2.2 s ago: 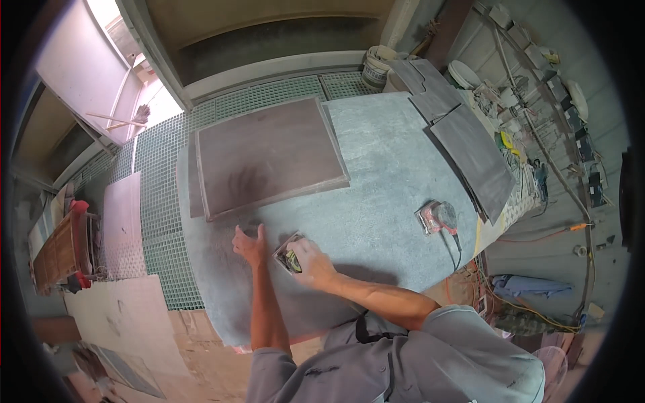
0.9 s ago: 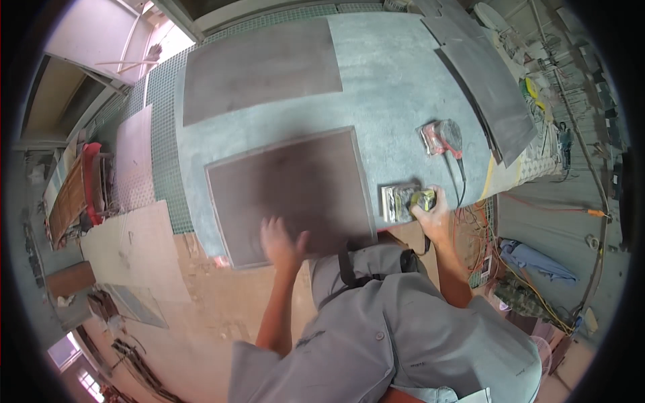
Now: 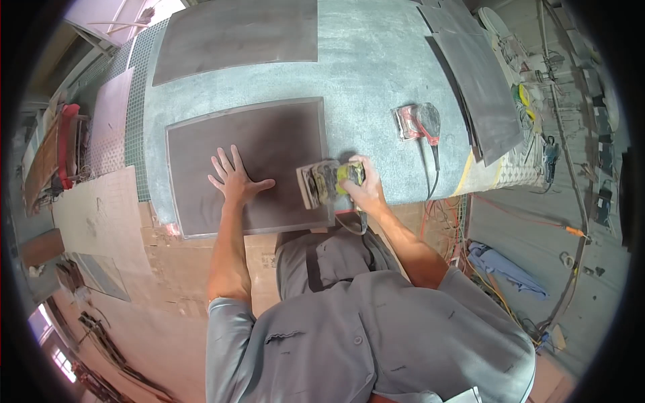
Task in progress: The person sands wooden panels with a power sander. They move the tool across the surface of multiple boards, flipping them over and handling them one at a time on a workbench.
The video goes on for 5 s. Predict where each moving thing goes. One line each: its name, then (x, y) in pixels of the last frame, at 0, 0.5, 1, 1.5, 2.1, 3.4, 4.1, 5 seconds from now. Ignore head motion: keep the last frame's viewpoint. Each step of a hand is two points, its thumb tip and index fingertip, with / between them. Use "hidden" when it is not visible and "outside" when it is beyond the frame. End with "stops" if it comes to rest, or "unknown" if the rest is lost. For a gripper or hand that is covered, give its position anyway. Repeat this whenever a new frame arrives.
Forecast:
green power sander: (331, 182) (322, 143) (329, 174) (295, 108) (221, 115) (301, 213) (189, 230) (238, 228)
dark brown wooden panel: (249, 165) (248, 169) (242, 166) (236, 164) (215, 164) (223, 179) (218, 182) (216, 188)
right hand: (342, 181)/(350, 162) (333, 137)/(345, 128) (336, 169)/(349, 157) (300, 98)/(287, 85) (219, 106)/(211, 99) (306, 243)/(297, 215) (200, 262)/(187, 254) (244, 259)/(233, 251)

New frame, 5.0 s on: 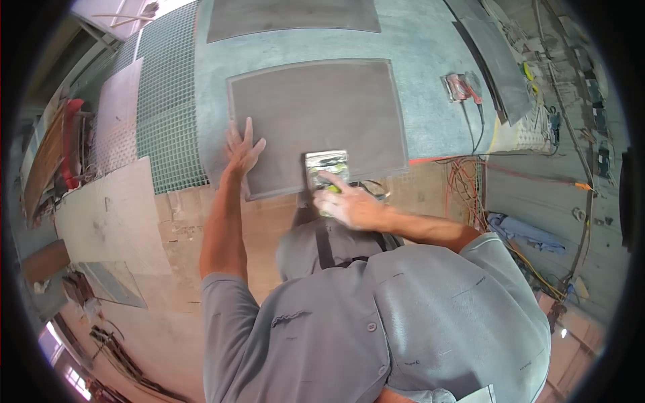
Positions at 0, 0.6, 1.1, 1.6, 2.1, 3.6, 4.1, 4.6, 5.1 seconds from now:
green power sander: (326, 176) (212, 190) (231, 189) (249, 126) (231, 113) (253, 198) (246, 226) (264, 228) (288, 198)
dark brown wooden panel: (317, 126) (312, 130) (312, 128) (321, 124) (319, 122) (322, 123) (324, 120) (324, 119) (325, 115)
left hand: (264, 141)/(248, 118) (203, 237)/(204, 223) (219, 193)/(202, 185) (228, 122)/(220, 121) (218, 103)/(210, 105) (241, 194)/(229, 194) (223, 242)/(220, 248) (249, 235)/(241, 246) (280, 204)/(261, 215)
right hand: (334, 210)/(321, 202) (222, 241)/(197, 225) (296, 158)/(300, 131) (320, 146)/(334, 119) (319, 147)/(333, 119) (320, 145)/(333, 117) (378, 167)/(378, 173) (396, 151)/(394, 159) (397, 137)/(402, 129)

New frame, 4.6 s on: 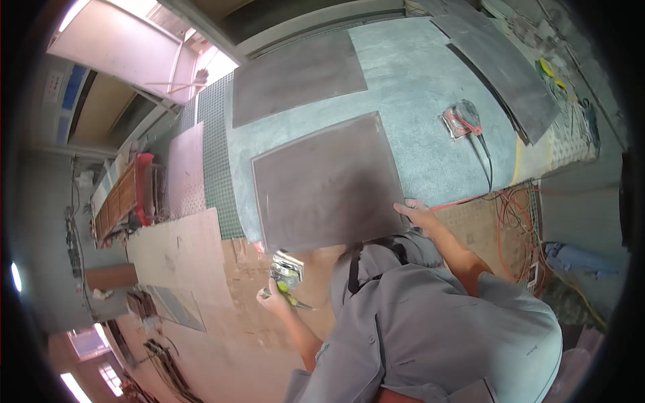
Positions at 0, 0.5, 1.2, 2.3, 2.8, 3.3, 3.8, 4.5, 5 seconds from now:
green power sander: (284, 275) (292, 254) (356, 175) (340, 131) (251, 184) (451, 213) (416, 235) (383, 219) (325, 217)
dark brown wooden panel: (329, 183) (327, 180) (322, 180) (314, 186) (331, 185) (326, 183) (326, 183) (319, 176) (297, 141)
left hand: (269, 280)/(265, 288) (282, 259)/(271, 265) (322, 197)/(311, 189) (290, 216)/(255, 204) (273, 211)/(255, 205) (376, 206)/(369, 180) (307, 230)/(294, 209) (267, 226)/(265, 230) (271, 196)/(281, 199)
right hand: (395, 205)/(398, 212) (391, 192)/(399, 182) (363, 184)/(361, 159) (334, 128)/(348, 112) (262, 193)/(253, 174) (448, 214)/(463, 198) (414, 239)/(431, 230) (385, 223)/(401, 210) (334, 225)/(338, 200)

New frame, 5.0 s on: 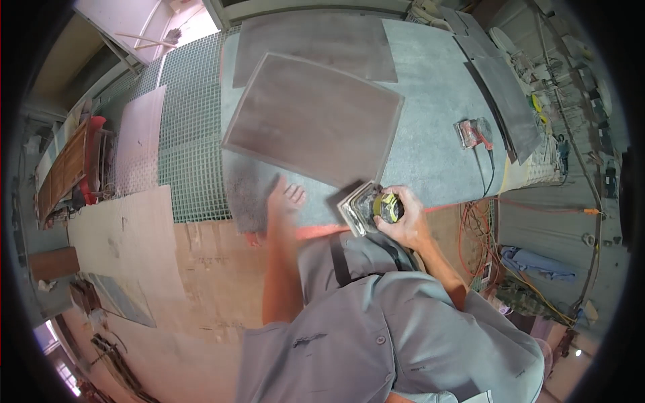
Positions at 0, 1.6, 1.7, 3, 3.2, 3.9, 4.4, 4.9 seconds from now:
green power sander: (370, 208) (304, 141) (296, 147) (299, 155) (297, 153) (290, 160) stops
red and black power sander: (474, 133) (474, 133) (474, 133) (475, 130) (477, 134) (502, 153) stops
dark brown wooden panel: (314, 119) (321, 49) stops
dark brown wooden panel: (506, 108) (506, 108) (506, 108) (506, 108) (506, 108) (502, 107) (510, 109) (502, 123)
left hand: (276, 176)/(281, 182) (187, 97)/(176, 79) (166, 101)/(148, 85) (287, 157)/(265, 138) (274, 166)/(265, 137) (353, 143)/(333, 129) (479, 106)/(472, 108) (454, 111)/(446, 113)
right hand: (379, 217)/(388, 191) (309, 168)/(307, 138) (302, 171)/(299, 142) (468, 131)/(486, 123) (471, 134)/(479, 122) (517, 156)/(516, 164) (530, 146)/(526, 145) (550, 180)/(552, 179)

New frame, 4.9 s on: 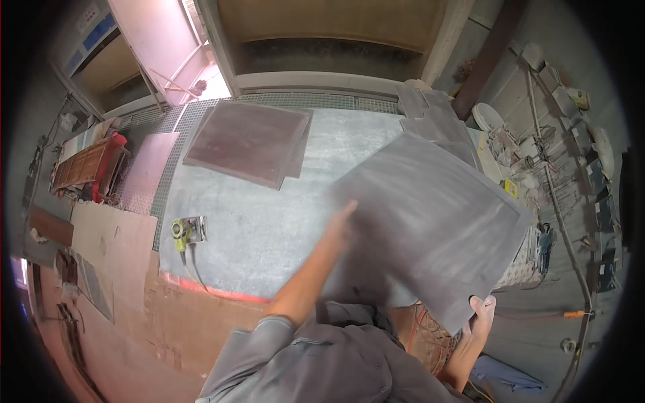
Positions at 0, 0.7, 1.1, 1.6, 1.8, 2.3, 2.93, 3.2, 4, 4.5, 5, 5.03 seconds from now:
red and black power sander: (416, 259) (416, 259) (416, 259) (412, 256) (409, 255) (400, 275) (392, 209) (393, 257) (390, 209) (396, 257) (392, 223) (392, 217)
dark brown wooden panel: (428, 222) (296, 257) (305, 241) (313, 255) (312, 251) (312, 251) (310, 252) stops
left hand: (351, 208)/(353, 210) (175, 217)/(192, 222) (237, 213)/(226, 216) (264, 261)/(235, 242) (267, 259)/(238, 239) (310, 266)/(277, 231) (314, 268)/(277, 232) stops
right hand: (473, 298)/(481, 295) (410, 253)/(400, 253) (379, 243)/(385, 245) (409, 269)/(429, 255) (404, 255)/(418, 238) (402, 275)/(418, 262) (385, 205)/(400, 198) (389, 254)/(402, 243) (385, 202)/(403, 195) (393, 255)/(408, 242) (386, 220)/(400, 209) (385, 214)/(400, 203)

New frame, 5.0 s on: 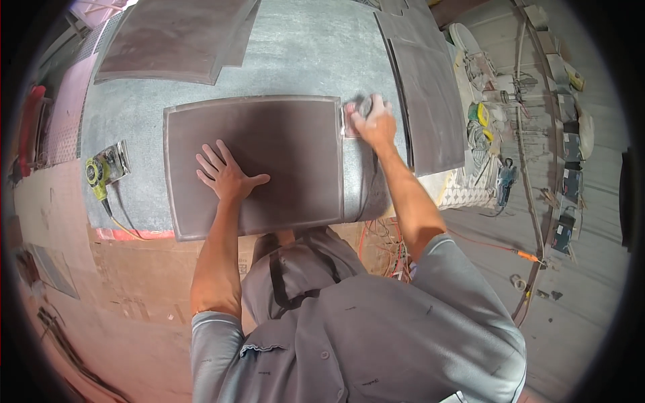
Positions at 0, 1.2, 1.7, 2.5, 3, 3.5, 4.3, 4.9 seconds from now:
red and black power sander: (359, 116) (394, 236) (389, 151) (269, 91) (321, 95) (222, 97) (210, 106) (352, 108)
dark brown wooden panel: (254, 164) (257, 163) (255, 163) (258, 172) (260, 173) (248, 175) (268, 183) (284, 185)
right hand: (351, 111)/(369, 100) (397, 239)/(416, 224) (396, 163)/(397, 132) (278, 96)/(256, 71) (330, 100)/(314, 75) (216, 103)/(210, 74) (197, 117)/(198, 91) (359, 114)/(349, 91)

